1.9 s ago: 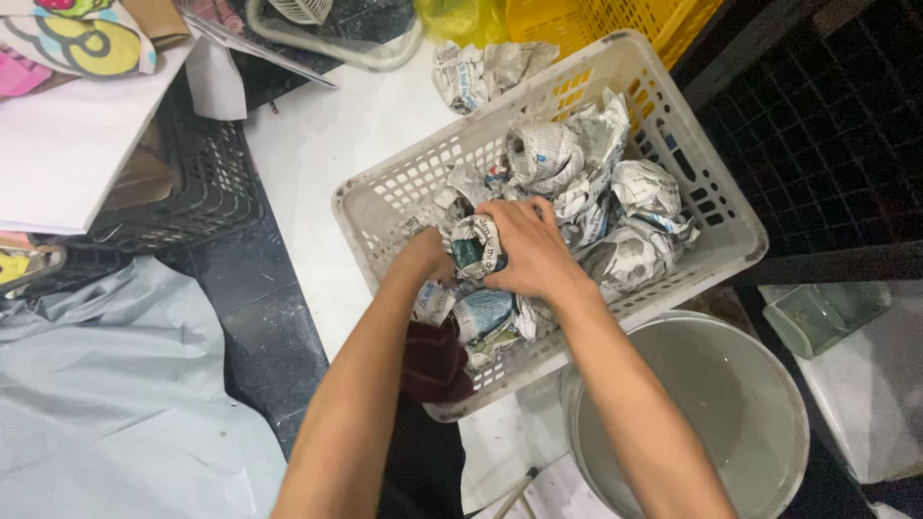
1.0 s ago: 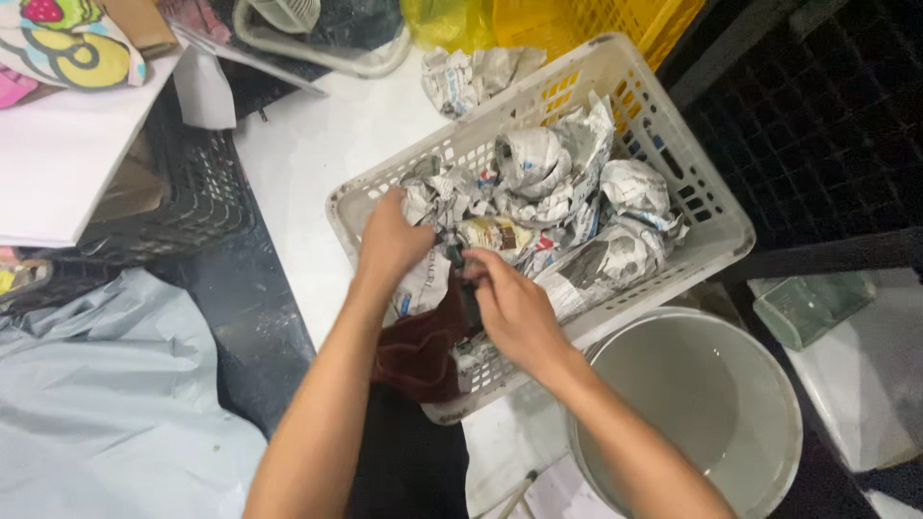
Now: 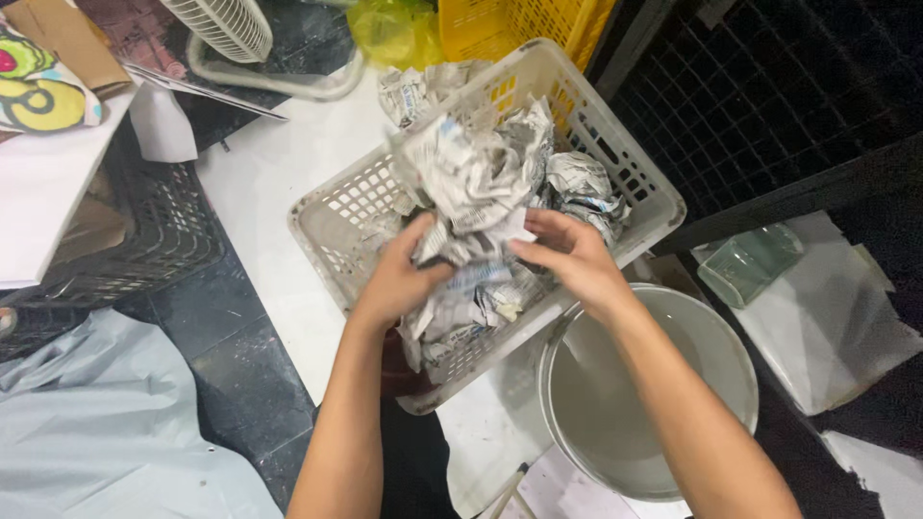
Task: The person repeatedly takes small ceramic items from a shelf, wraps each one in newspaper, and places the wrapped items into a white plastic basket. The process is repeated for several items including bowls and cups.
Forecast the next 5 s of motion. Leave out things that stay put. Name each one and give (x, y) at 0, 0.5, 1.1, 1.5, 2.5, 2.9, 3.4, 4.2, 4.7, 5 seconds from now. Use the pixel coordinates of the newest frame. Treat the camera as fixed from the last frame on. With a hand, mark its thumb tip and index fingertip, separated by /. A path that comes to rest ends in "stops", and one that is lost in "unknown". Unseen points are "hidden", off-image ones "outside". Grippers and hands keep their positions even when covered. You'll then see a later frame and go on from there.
torn newspaper sheet with blue label: (469, 173) (642, 169) (792, 359) (744, 417) (672, 394) (672, 397) outside outside outside outside
narrow newspaper sheet with red lettering: (459, 296) (454, 208) (464, 233) stops
left hand: (455, 268)/(444, 211) (463, 307)/(463, 268) (498, 319)/(450, 271) (559, 377)/(540, 338) (607, 409)/(624, 413) (628, 426)/(625, 407) outside/(775, 473) outside outside outside
right hand: (518, 248)/(519, 216) (675, 206)/(682, 205) (848, 392)/(846, 370) (797, 444)/(787, 410) (733, 501)/(691, 421) (739, 421)/(737, 397) outside outside outside outside

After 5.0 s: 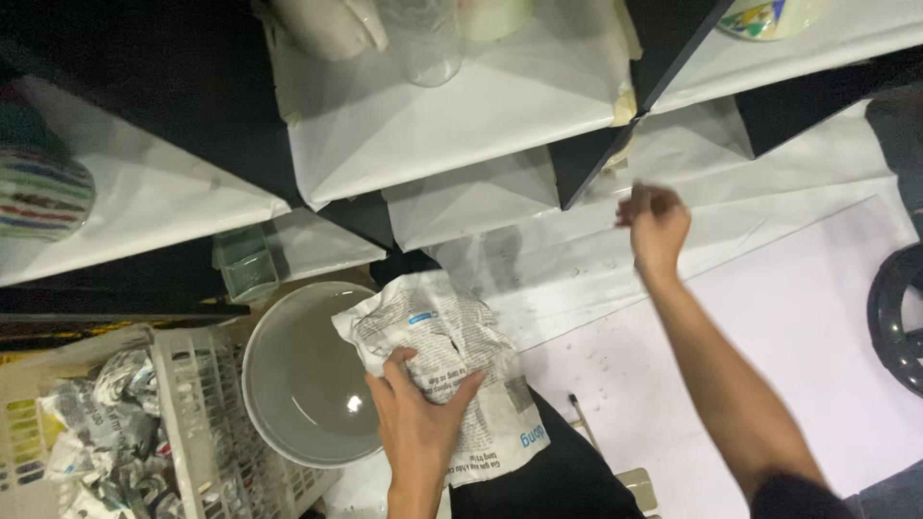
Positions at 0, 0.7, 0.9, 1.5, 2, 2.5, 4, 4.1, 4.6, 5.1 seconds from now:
torn newspaper sheet with blue label: (444, 368) (445, 365) (439, 370) (445, 387) (439, 387) (445, 375) (209, 366) (151, 378) (150, 386) (157, 379)
small cream ceramic bowl: hidden (637, 149) (654, 184) (462, 386) (456, 398) (454, 399) (245, 395) (188, 401) stops
left hand: (482, 378)/(405, 347) (488, 375)/(409, 339) (482, 382)/(403, 346) (459, 435)/(409, 376) (428, 415)/(353, 368) (431, 412)/(406, 375) (222, 456)/(196, 411) (135, 504)/(123, 439) (191, 459)/(172, 415) (197, 428)/(185, 407)
right hand: (638, 182)/(634, 186) (652, 134)/(647, 150) (674, 203)/(667, 201) (487, 375)/(480, 371) (484, 390)/(483, 377) (541, 427)/(536, 409) (237, 376)/(236, 346) (193, 384)/(196, 354) (176, 384)/(181, 363) (184, 387)/(187, 369)

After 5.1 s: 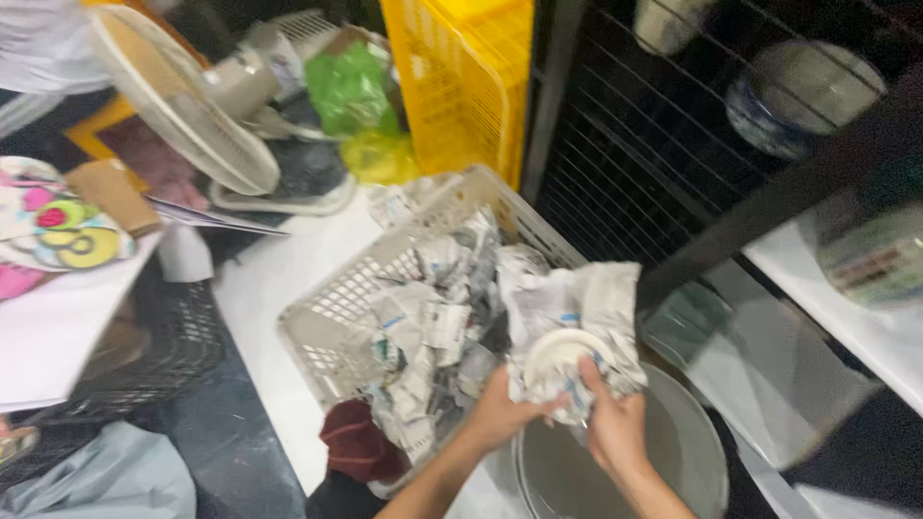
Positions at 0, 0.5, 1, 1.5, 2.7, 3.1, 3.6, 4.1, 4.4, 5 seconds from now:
torn newspaper sheet with blue label: (574, 332) (563, 329) (551, 325) (570, 336) (556, 359) (548, 356) (549, 357) (574, 390) (565, 412) (556, 404)
small cream ceramic bowl: (568, 366) (561, 360) (548, 354) (566, 354) hidden hidden hidden hidden hidden hidden
left hand: (563, 401)/(556, 365) (549, 383)/(539, 352) (531, 371)/(524, 339) (552, 392)/(535, 335) (551, 384)/(542, 345) (544, 378)/(539, 342) (559, 388)/(551, 346) (567, 407)/(570, 366) (562, 407)/(570, 362) (554, 380)/(562, 361)
right hand: (587, 365)/(587, 347) (582, 365)/(588, 340) (566, 393)/(584, 343) (583, 365)/(589, 341) (579, 391)/(578, 348) (549, 411)/(562, 356) (568, 394)/(579, 342) (585, 409)/(586, 352) (577, 407)/(563, 382) (574, 397)/(562, 383)

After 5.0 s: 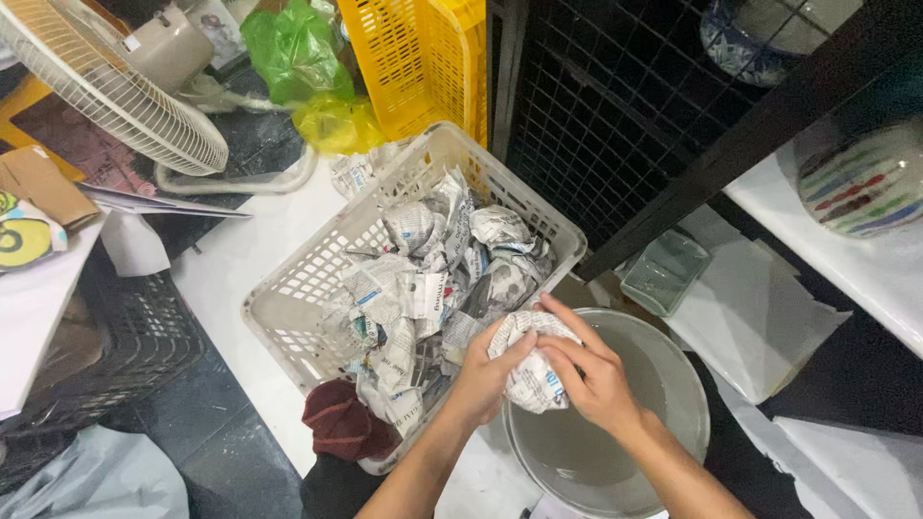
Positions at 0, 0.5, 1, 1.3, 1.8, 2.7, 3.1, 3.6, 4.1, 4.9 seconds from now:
torn newspaper sheet with blue label: (534, 360) (537, 343) (477, 191) (453, 183) (445, 196) (455, 189) stops
narrow newspaper sheet with red lettering: (401, 291) (401, 291) (401, 291) (401, 291) (401, 291) (490, 235) (576, 280) (556, 309) (511, 320) (600, 328)
left hand: (531, 337)/(538, 318) (526, 330)/(531, 306) (477, 294)/(481, 278) (494, 311)/(499, 300) (486, 312)/(492, 303) (501, 348)/(493, 331) (494, 343)/(477, 320) (493, 331)/(502, 307) (528, 364)/(529, 346) (517, 351)/(546, 332)
right hand: (551, 352)/(539, 340) (549, 330)/(554, 296) (489, 186)/(497, 161) (456, 186)/(445, 159) (446, 206)/(442, 162) (545, 273)/(537, 255) (642, 346)/(637, 323) (641, 371)/(632, 349) (559, 388)/(563, 363) (587, 389)/(585, 372)

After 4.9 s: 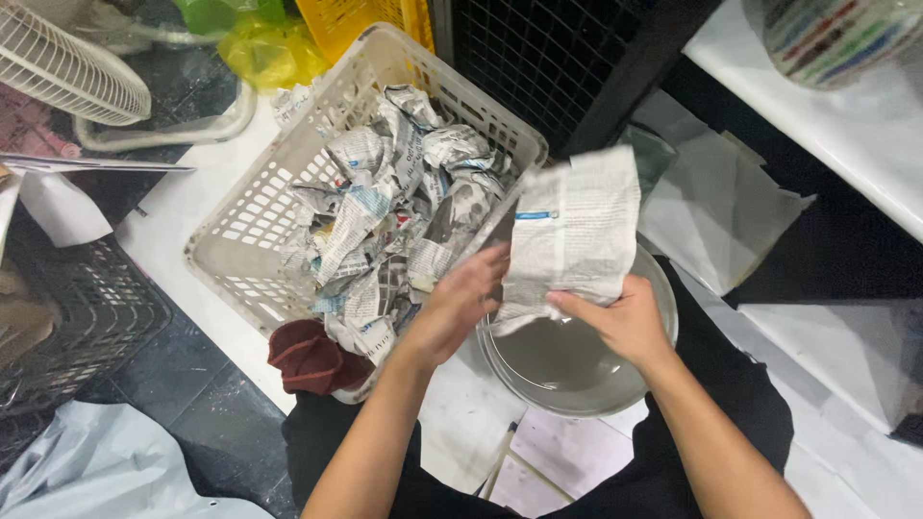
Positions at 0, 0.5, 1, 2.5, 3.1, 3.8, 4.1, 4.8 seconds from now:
narrow newspaper sheet with red lettering: (570, 238) (630, 331) (822, 405) outside (918, 395) (528, 239) (507, 225) (503, 232)
small white ceramic dish: hidden hidden hidden outside (892, 467) (557, 294) (533, 294) (520, 296)
left hand: (482, 267)/(513, 247) (655, 429)/(577, 297) outside/(816, 453) outside outside/(896, 384) (566, 370)/(512, 243) (538, 361)/(476, 227) (508, 301)/(491, 256)
right hand: (559, 300)/(557, 283) (642, 332)/(638, 323) (820, 471)/(825, 435) outside (917, 490)/(890, 471) (590, 292)/(581, 290) (563, 292)/(557, 288) (551, 301)/(551, 285)

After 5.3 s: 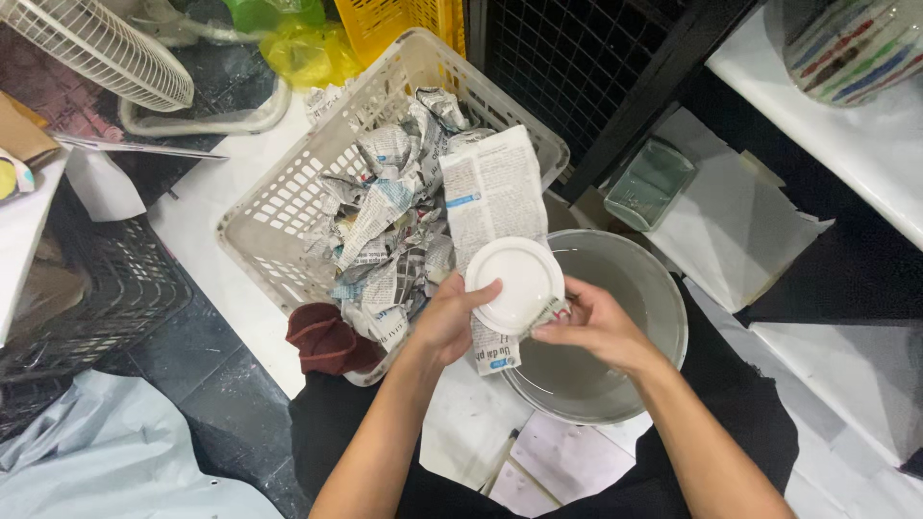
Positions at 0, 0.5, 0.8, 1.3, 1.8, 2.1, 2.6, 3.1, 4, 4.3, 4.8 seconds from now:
narrow newspaper sheet with red lettering: (496, 216) (509, 215) (512, 221) (510, 227) (529, 248) (521, 285) (535, 320) (547, 300) (547, 292) (545, 297) (547, 305)
small white ceramic dish: (513, 285) (535, 278) (531, 280) (517, 286) (524, 294) (530, 306) (521, 322) (538, 292) (539, 304) (528, 308) hidden
left hand: (497, 282)/(499, 259) (494, 345)/(508, 243) (525, 313)/(512, 259) (511, 307)/(506, 253) (518, 310)/(512, 255) (504, 305)/(515, 255) (500, 289)/(514, 313) (517, 339)/(511, 271) (515, 330)/(524, 325) (515, 314)/(530, 288) (509, 292)/(517, 284)
right hand: (542, 326)/(533, 278) (551, 289)/(546, 272) (546, 293)/(543, 271) (529, 356)/(526, 286) (531, 349)/(535, 312) (538, 358)/(543, 320) (534, 356)/(536, 313) (557, 327)/(566, 303) (537, 357)/(546, 326) (534, 354)/(545, 323) (531, 336)/(563, 288)

